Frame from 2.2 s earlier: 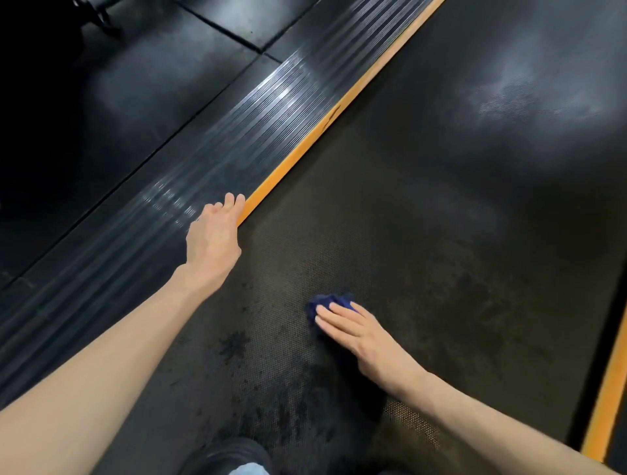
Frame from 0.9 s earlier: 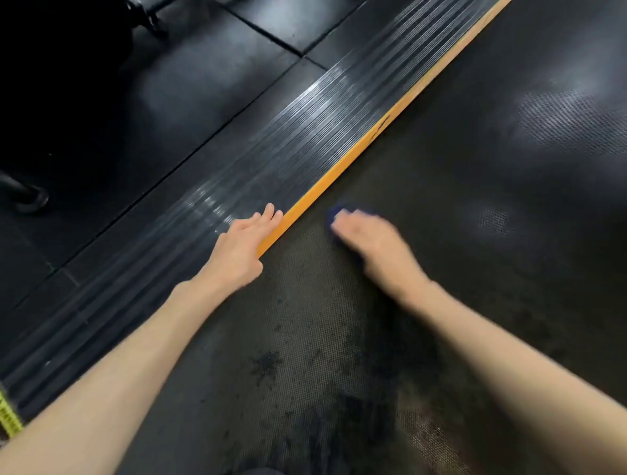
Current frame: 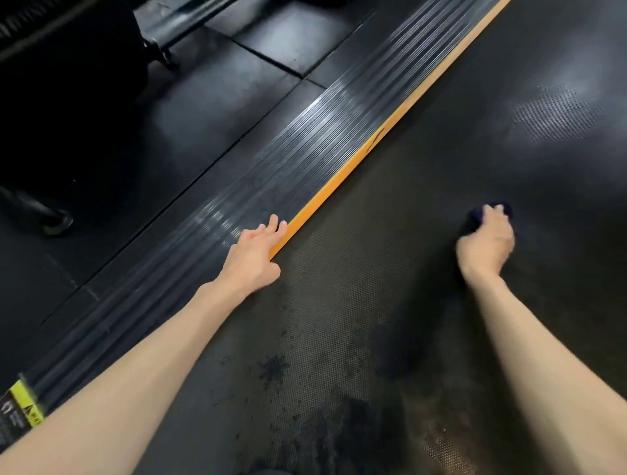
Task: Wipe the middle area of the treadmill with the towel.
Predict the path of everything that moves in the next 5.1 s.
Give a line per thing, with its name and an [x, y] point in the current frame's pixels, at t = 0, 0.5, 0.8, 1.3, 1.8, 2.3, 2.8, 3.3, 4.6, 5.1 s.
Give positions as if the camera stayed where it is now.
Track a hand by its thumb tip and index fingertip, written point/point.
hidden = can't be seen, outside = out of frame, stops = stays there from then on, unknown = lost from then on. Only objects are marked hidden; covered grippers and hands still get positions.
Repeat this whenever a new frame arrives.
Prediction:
dark blue towel: [490, 212] [410, 184] [317, 238] [360, 236] [358, 232] [360, 210] [324, 240] [273, 322] [239, 327] [243, 371]
left hand: [264, 261]/[282, 216] [258, 256]/[283, 214] [254, 257]/[281, 215] [214, 296]/[237, 245] [218, 305]/[238, 241] [228, 291]/[240, 242] [231, 291]/[238, 241] [222, 321]/[212, 267] [211, 322]/[205, 283] [194, 329]/[206, 292]
right hand: [476, 240]/[482, 216] [419, 208]/[408, 182] [322, 280]/[303, 246] [369, 269]/[354, 235] [377, 261]/[356, 234] [379, 232]/[362, 207] [355, 261]/[327, 246] [276, 364]/[259, 316] [243, 362]/[213, 326] [277, 389]/[234, 363]

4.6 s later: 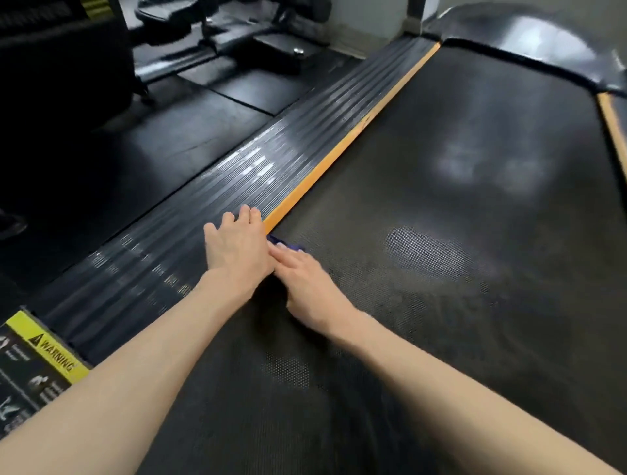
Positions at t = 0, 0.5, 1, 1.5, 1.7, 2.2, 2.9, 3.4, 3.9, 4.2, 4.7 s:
dark blue towel: [287, 246] [300, 280] [304, 282] [338, 251] [313, 251] [303, 272] [466, 263] [456, 295] [415, 292] [266, 311] [305, 236]
left hand: [258, 242]/[251, 205] [244, 246]/[254, 211] [241, 253]/[251, 209] [238, 250]/[250, 221] [248, 249]/[253, 226] [247, 251]/[250, 231] [252, 242]/[252, 230] [233, 257]/[244, 248] [219, 275]/[237, 249] [228, 265]/[239, 245] [226, 253]/[240, 243]
right hand: [291, 285]/[259, 249] [335, 297]/[291, 272] [342, 300]/[303, 280] [362, 272]/[340, 239] [331, 281]/[311, 254] [329, 296]/[300, 262] [476, 288]/[469, 259] [457, 324]/[459, 290] [418, 317]/[413, 291] [317, 333]/[273, 310] [337, 247]/[304, 215]

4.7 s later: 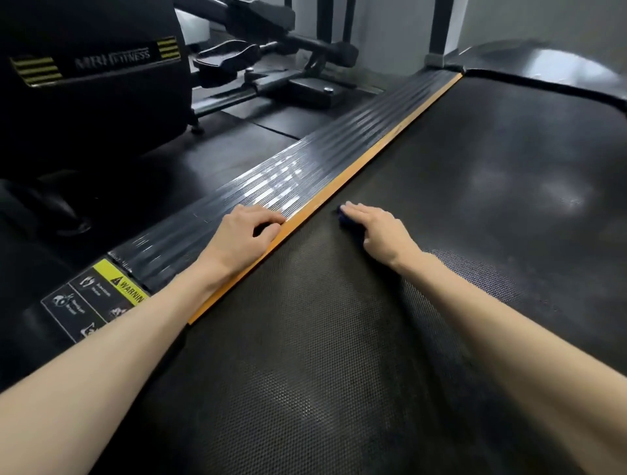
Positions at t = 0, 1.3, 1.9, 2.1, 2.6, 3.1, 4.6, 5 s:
dark blue towel: [346, 216] [380, 218] [214, 338] [305, 270] [359, 285] [422, 298] outside outside
left hand: [277, 221]/[289, 215] [274, 231]/[286, 217] [214, 247]/[248, 232] [220, 249]/[251, 231] [237, 254]/[263, 230] [373, 249]/[399, 234] [622, 283]/outside outside
right hand: [376, 226]/[345, 197] [395, 231]/[379, 203] [235, 390]/[187, 359] [338, 294]/[301, 259] [382, 309]/[349, 268] [425, 251]/[417, 256] outside outside

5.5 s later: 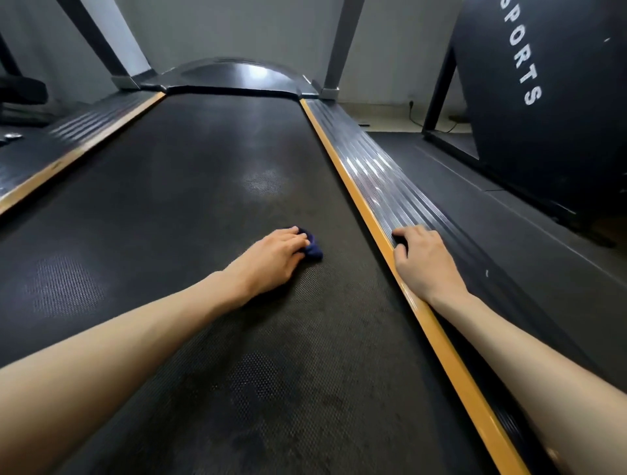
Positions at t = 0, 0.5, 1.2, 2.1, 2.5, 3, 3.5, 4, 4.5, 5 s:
dark blue towel: [309, 245] [373, 303] [369, 318] [379, 371] [329, 279] [193, 260] [319, 350] [200, 288] [312, 320] [298, 294]
left hand: [298, 257]/[298, 255] [371, 312]/[378, 304] [365, 333]/[373, 324] [387, 410]/[401, 392] [339, 285]/[345, 278] [177, 261]/[188, 250] [319, 377]/[332, 363] [192, 297]/[192, 282] [312, 327]/[324, 312] [302, 295]/[305, 283]
right hand: [397, 238]/[394, 227] [397, 241]/[394, 229] [397, 240]/[395, 230] [397, 240]/[396, 231] [403, 244]/[397, 232] [409, 278]/[406, 258] [409, 279]/[408, 259] [407, 278]/[406, 259] [406, 278]/[407, 256] [409, 277]/[410, 256]

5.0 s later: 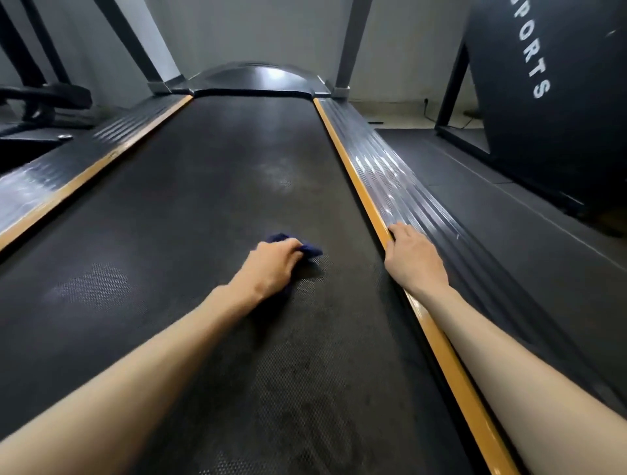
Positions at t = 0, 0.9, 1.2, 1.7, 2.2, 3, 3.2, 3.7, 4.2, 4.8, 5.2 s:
dark blue towel: [299, 247] [345, 247] [375, 310] [338, 306] [259, 333] [112, 334] [227, 251] [142, 314] [22, 375] outside outside
left hand: [301, 246]/[305, 240] [343, 249]/[351, 243] [371, 333]/[384, 326] [337, 326]/[346, 319] [266, 279]/[265, 255] [10, 318]/[74, 291] outside outside outside outside outside
right hand: [389, 237]/[393, 222] [387, 238]/[390, 223] [390, 237]/[391, 227] [408, 248]/[400, 233] [283, 271]/[280, 248] [136, 340]/[108, 324] [246, 254]/[235, 235] [172, 327]/[145, 306] [66, 396]/[40, 368] [19, 329]/[1, 316] outside

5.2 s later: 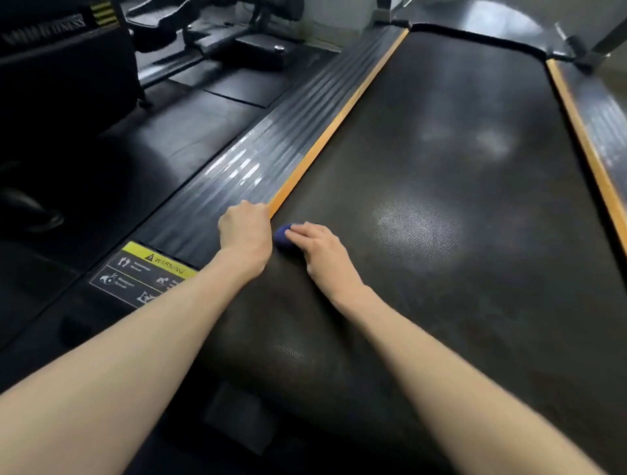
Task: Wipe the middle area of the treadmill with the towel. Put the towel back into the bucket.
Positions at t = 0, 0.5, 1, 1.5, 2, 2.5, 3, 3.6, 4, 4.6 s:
dark blue towel: [285, 236] [489, 277] [489, 330] [459, 381] [416, 361] [555, 355] [533, 377] [518, 267] [517, 296] [582, 409]
left hand: [244, 218]/[247, 217] [324, 243]/[320, 218] [381, 297]/[386, 269] [416, 333]/[425, 300] [332, 341]/[353, 306] [288, 341]/[309, 311] [305, 336]/[323, 303] [317, 316]/[336, 284] [367, 310]/[385, 285] [553, 391]/[521, 350]
right hand: [310, 255]/[293, 242] [498, 306]/[487, 283] [498, 368]/[487, 333] [464, 417]/[460, 391] [430, 387]/[418, 358] [574, 381]/[559, 347] [563, 426]/[543, 383] [539, 286]/[527, 269] [537, 321]/[513, 288] [601, 402]/[583, 341]

